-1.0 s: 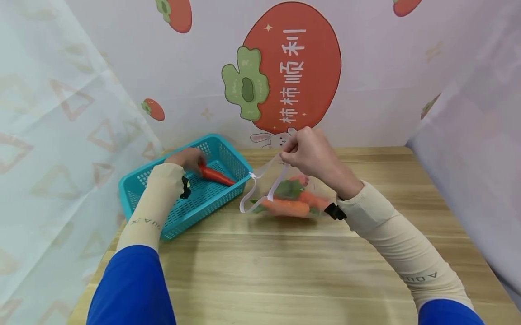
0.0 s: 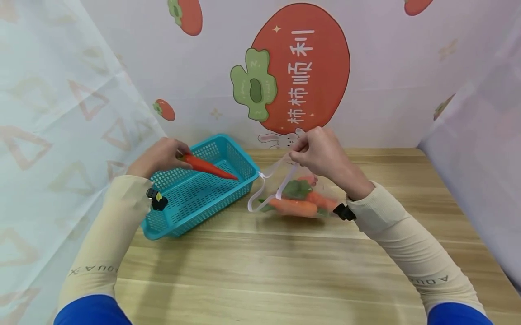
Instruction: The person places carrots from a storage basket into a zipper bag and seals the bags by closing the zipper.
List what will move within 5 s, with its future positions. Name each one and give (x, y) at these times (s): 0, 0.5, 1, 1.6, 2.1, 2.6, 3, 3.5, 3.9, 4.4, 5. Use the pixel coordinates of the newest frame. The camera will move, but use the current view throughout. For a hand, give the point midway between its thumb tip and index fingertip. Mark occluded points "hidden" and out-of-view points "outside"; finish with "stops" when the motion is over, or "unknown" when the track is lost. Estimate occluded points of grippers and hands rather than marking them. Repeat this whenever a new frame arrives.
red-orange carrot: (208, 167) (205, 164) (208, 168) (213, 170) (231, 173) (245, 180) (255, 185) (263, 190) (272, 197) (282, 200) (287, 202)
left hand: (190, 163) (186, 163) (188, 165) (191, 166) (211, 171) (226, 178) (235, 181) (245, 186) (253, 190) (261, 195) (265, 197)

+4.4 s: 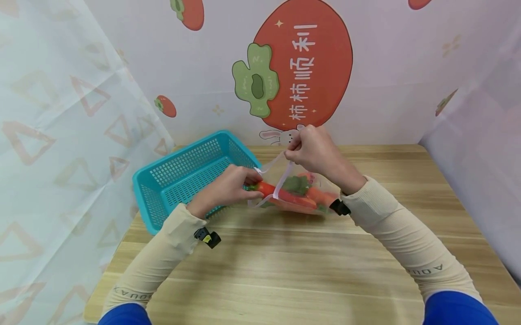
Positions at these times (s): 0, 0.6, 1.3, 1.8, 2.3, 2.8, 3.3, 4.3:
red-orange carrot: (285, 195) (290, 197) (297, 198) (300, 198) (300, 198) (303, 198) hidden hidden
translucent zipper bag with carrots: (296, 185) (297, 185) (295, 185) (296, 185) (296, 185) (297, 186) (301, 181) (306, 180)
left hand: (264, 191) (267, 193) (279, 192) (268, 174) (261, 176) (265, 176) (266, 165) (270, 157)
right hand: (287, 155) (288, 155) (286, 155) (287, 155) (287, 154) (292, 150) (309, 143) (348, 187)

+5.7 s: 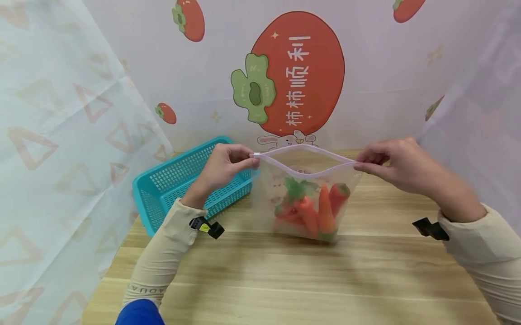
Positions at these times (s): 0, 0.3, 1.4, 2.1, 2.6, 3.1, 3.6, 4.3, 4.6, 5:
right hand: (359, 171) (357, 170) (365, 163) (289, 162) (263, 163) (256, 164) (253, 170) (253, 168) (258, 169) (262, 169)

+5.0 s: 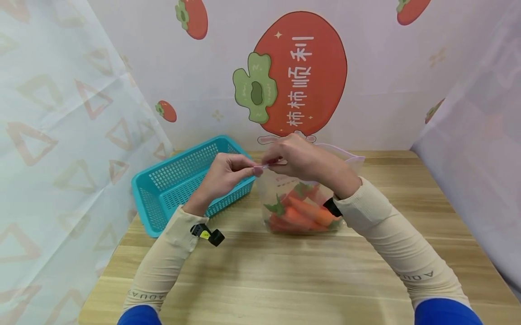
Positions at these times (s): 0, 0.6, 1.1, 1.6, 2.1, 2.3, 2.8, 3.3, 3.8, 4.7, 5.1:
left hand: (259, 171) (260, 170) (258, 169) (263, 166) (260, 166) (257, 165) (256, 165) (255, 164) (252, 161) stops
right hand: (265, 169) (266, 169) (280, 167) (276, 168) (281, 168) (291, 166) (293, 171) (301, 171) (310, 169) (329, 168) (330, 168)

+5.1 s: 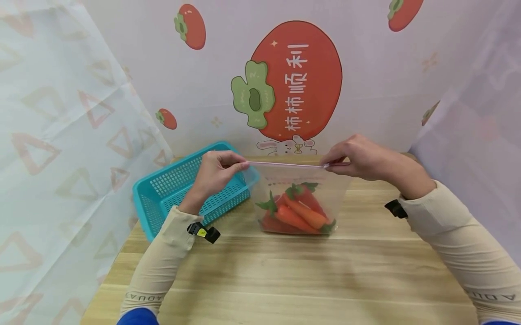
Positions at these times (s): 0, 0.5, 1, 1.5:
translucent zipper bag with carrots: (298, 198) (299, 196) (301, 200) (305, 220)
left hand: (248, 164) (247, 164) (249, 171) (249, 181)
right hand: (326, 171) (351, 169) (361, 177) (372, 193)

